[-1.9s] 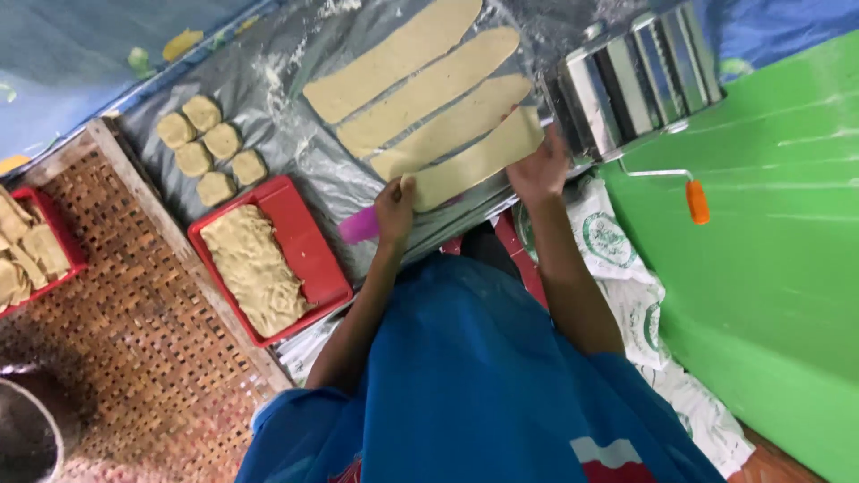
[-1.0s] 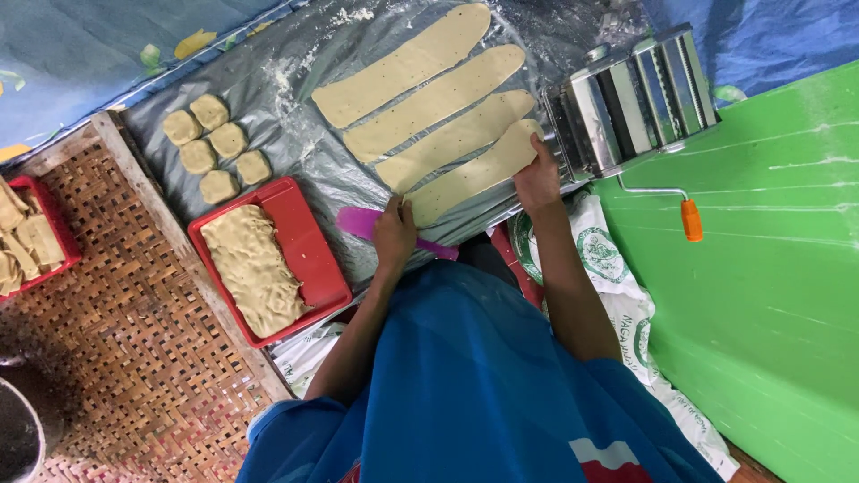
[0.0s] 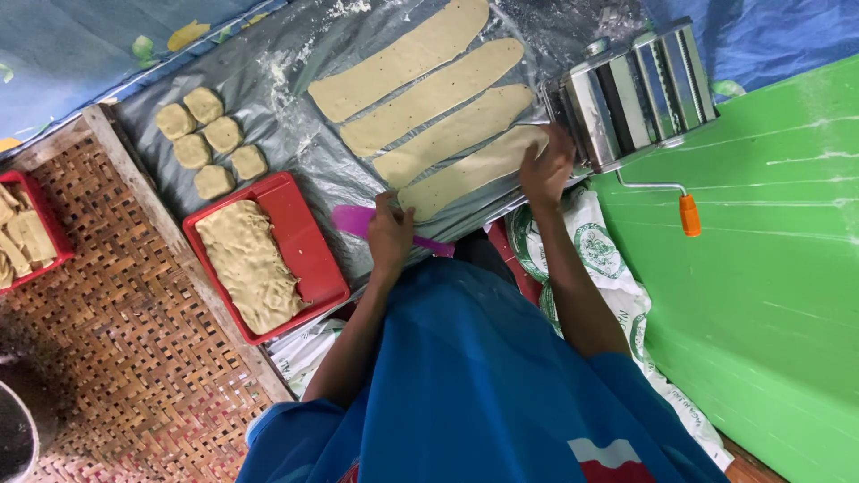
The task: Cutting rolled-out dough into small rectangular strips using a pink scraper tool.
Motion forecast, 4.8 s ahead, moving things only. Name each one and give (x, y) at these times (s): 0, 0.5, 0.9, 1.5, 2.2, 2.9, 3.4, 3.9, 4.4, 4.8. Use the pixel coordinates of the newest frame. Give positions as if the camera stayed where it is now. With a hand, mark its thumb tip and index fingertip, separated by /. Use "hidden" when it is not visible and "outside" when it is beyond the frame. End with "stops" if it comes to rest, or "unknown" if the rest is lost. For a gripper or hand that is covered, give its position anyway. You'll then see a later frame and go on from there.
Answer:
pink plastic scraper: (373, 225) (373, 225) (373, 225) (411, 260) (396, 196) (365, 173) (371, 163) (354, 181) (385, 169) (390, 167)
left hand: (411, 213)/(396, 195) (429, 231)/(414, 198) (408, 196)/(405, 184) (400, 198)/(402, 190) (385, 202)/(381, 192) (378, 200)/(375, 195) (379, 206)/(368, 192) (379, 204)/(367, 189) (380, 199)/(376, 182) (383, 199)/(375, 184)
right hand: (536, 141)/(539, 123) (493, 168)/(508, 137) (443, 225)/(442, 213) (449, 278)/(445, 262) (472, 191)/(458, 180) (462, 142)/(444, 142) (471, 129)/(451, 128) (445, 146)/(427, 148) (480, 136)/(461, 134) (475, 138)/(458, 132)

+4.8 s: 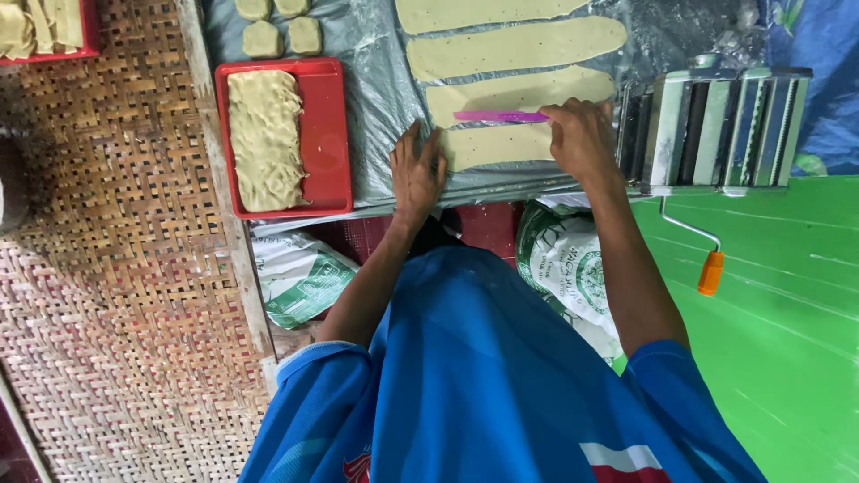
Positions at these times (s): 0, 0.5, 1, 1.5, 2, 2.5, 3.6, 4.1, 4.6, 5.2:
pink plastic scraper: (513, 117) (537, 117) (518, 139) (466, 165) (456, 167) (449, 166) (462, 197) (458, 179) (468, 171) (464, 160)
left hand: (439, 151)/(438, 132) (474, 150)/(463, 116) (457, 153)/(449, 126) (437, 142)/(437, 133) (439, 146)/(438, 133) (438, 141)/(435, 127) (440, 158)/(432, 134) (444, 163)/(431, 136) (445, 166)/(449, 138) (453, 172)/(453, 136)
right hand: (556, 127)/(541, 115) (575, 136)/(564, 123) (521, 185)/(524, 174) (469, 209)/(474, 191) (457, 218)/(464, 200) (452, 209)/(453, 206) (460, 239)/(462, 242) (457, 217)/(459, 221) (465, 207)/(468, 209) (461, 199)/(466, 201)

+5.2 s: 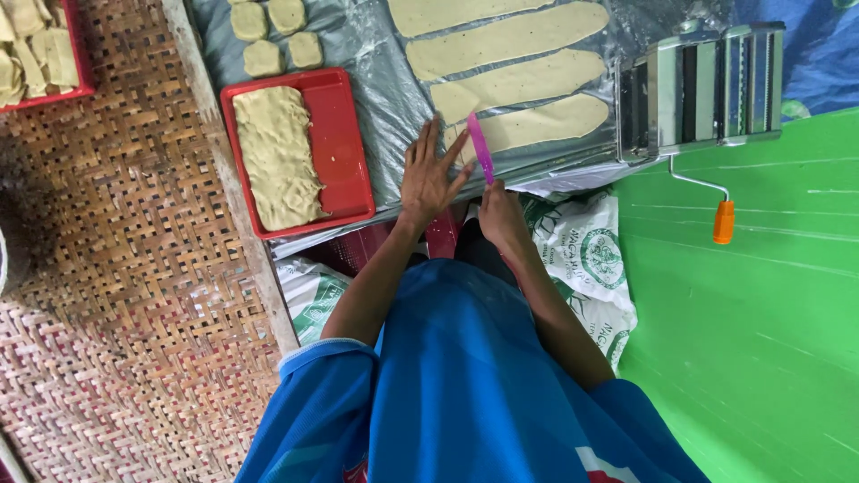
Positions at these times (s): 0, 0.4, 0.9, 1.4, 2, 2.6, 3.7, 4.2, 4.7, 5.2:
pink plastic scraper: (482, 152) (480, 149) (484, 159) (491, 187) (486, 160) (492, 136) (490, 124) (489, 128) (494, 151) (495, 165)
left hand: (472, 165)/(468, 130) (475, 165)/(469, 130) (477, 164)/(469, 128) (478, 166)/(469, 129) (479, 166)/(470, 129) (485, 159)/(474, 118) (494, 153)/(482, 106) (492, 155)/(479, 108) stops
right hand: (483, 190)/(486, 192) (485, 187)/(490, 184) (482, 205)/(487, 201) (492, 226)/(496, 222) (482, 206)/(496, 190) (494, 174)/(496, 171) (489, 166)/(493, 173) (487, 162)/(489, 176) (494, 192)/(499, 204) (500, 198)/(501, 216)

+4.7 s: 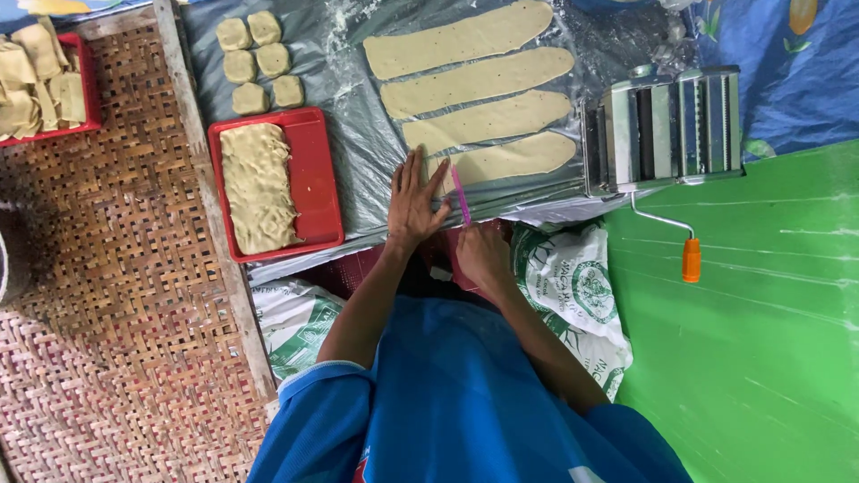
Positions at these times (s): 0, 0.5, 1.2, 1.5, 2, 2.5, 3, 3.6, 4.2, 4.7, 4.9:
pink plastic scraper: (462, 197) (463, 210) (465, 174) (465, 172) (463, 176) (468, 200) (470, 209) (478, 203) (478, 176) stops
left hand: (453, 203)/(448, 161) (455, 200)/(447, 160) (462, 196)/(452, 157) (462, 196)/(452, 156) (462, 200)/(451, 156) (463, 198)/(451, 159) (462, 203)/(452, 163) (464, 208)/(459, 169) (470, 213)/(465, 170) stops
right hand: (461, 234)/(467, 246) (466, 240)/(469, 257) (462, 207)/(468, 217) (464, 205)/(466, 213) (465, 208)/(467, 219) (466, 233)/(470, 248) (469, 240)/(471, 257) (475, 231)/(482, 247) (479, 206)/(484, 217) (478, 207)/(482, 221) (478, 214)/(483, 228)

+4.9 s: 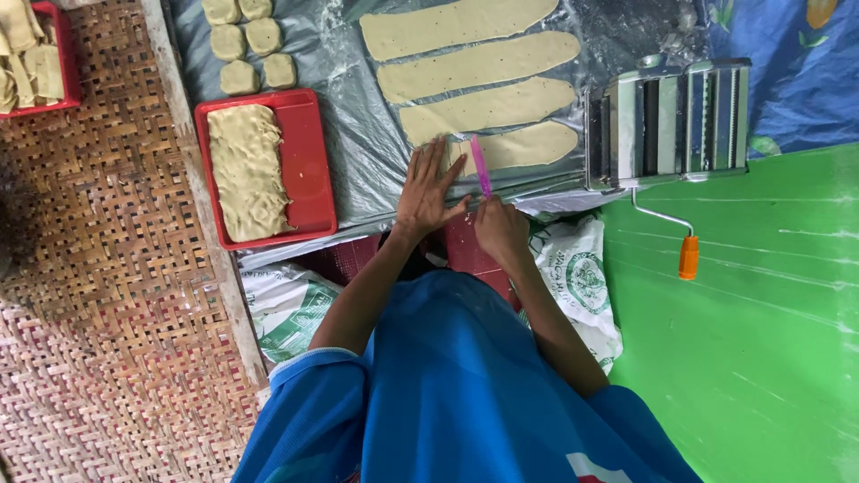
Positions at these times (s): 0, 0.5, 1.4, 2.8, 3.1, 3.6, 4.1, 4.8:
pink plastic scraper: (481, 168) (483, 188) (499, 173) (492, 189) (495, 205) (511, 197) (502, 163) (500, 167)
left hand: (474, 199)/(467, 156) (475, 200)/(470, 156) (474, 204)/(464, 164) (464, 201)/(449, 165) (465, 198)/(448, 163) (463, 193)/(452, 166) (495, 181)/(491, 147) (499, 177)/(493, 146)
right hand: (480, 202)/(485, 216) (482, 221)/(487, 235) (498, 205)/(500, 218) (487, 220)/(491, 234) (493, 235)/(497, 247) (507, 228)/(509, 243) (503, 194)/(508, 204) (501, 198)/(506, 206)

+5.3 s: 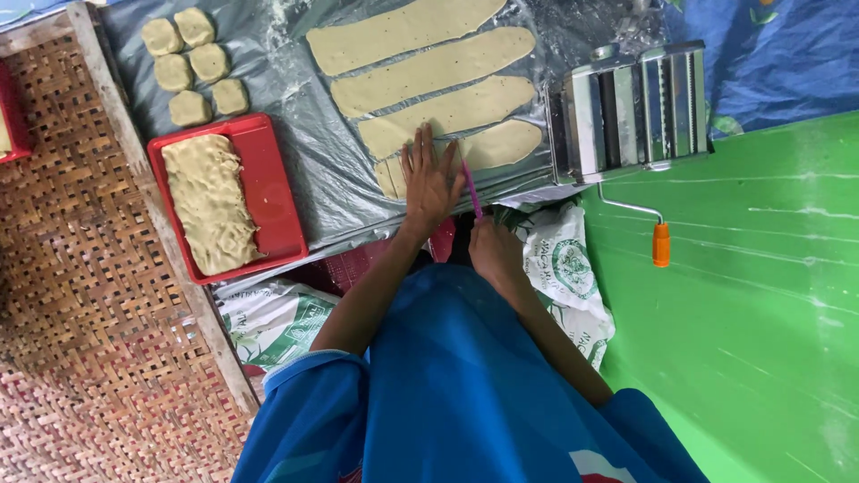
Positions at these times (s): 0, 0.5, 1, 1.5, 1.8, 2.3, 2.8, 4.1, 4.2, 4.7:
pink plastic scraper: (472, 192) (488, 196) (476, 161) (475, 164) (481, 184) (486, 206) (491, 170) (489, 197) (490, 203) (495, 168)
left hand: (465, 175)/(455, 143) (462, 174)/(466, 156) (464, 176)/(464, 145) (465, 176)/(465, 144) (466, 176)/(466, 144) (466, 173)/(469, 149) (468, 175)/(471, 144) stops
right hand: (475, 221)/(479, 234) (486, 225)/(490, 240) (479, 188)/(484, 200) (476, 196)/(482, 204) (481, 212)/(487, 224) (488, 237)/(489, 251) (491, 199)/(499, 198) (487, 232)/(492, 235) (490, 235)/(492, 242) (495, 197)/(499, 200)

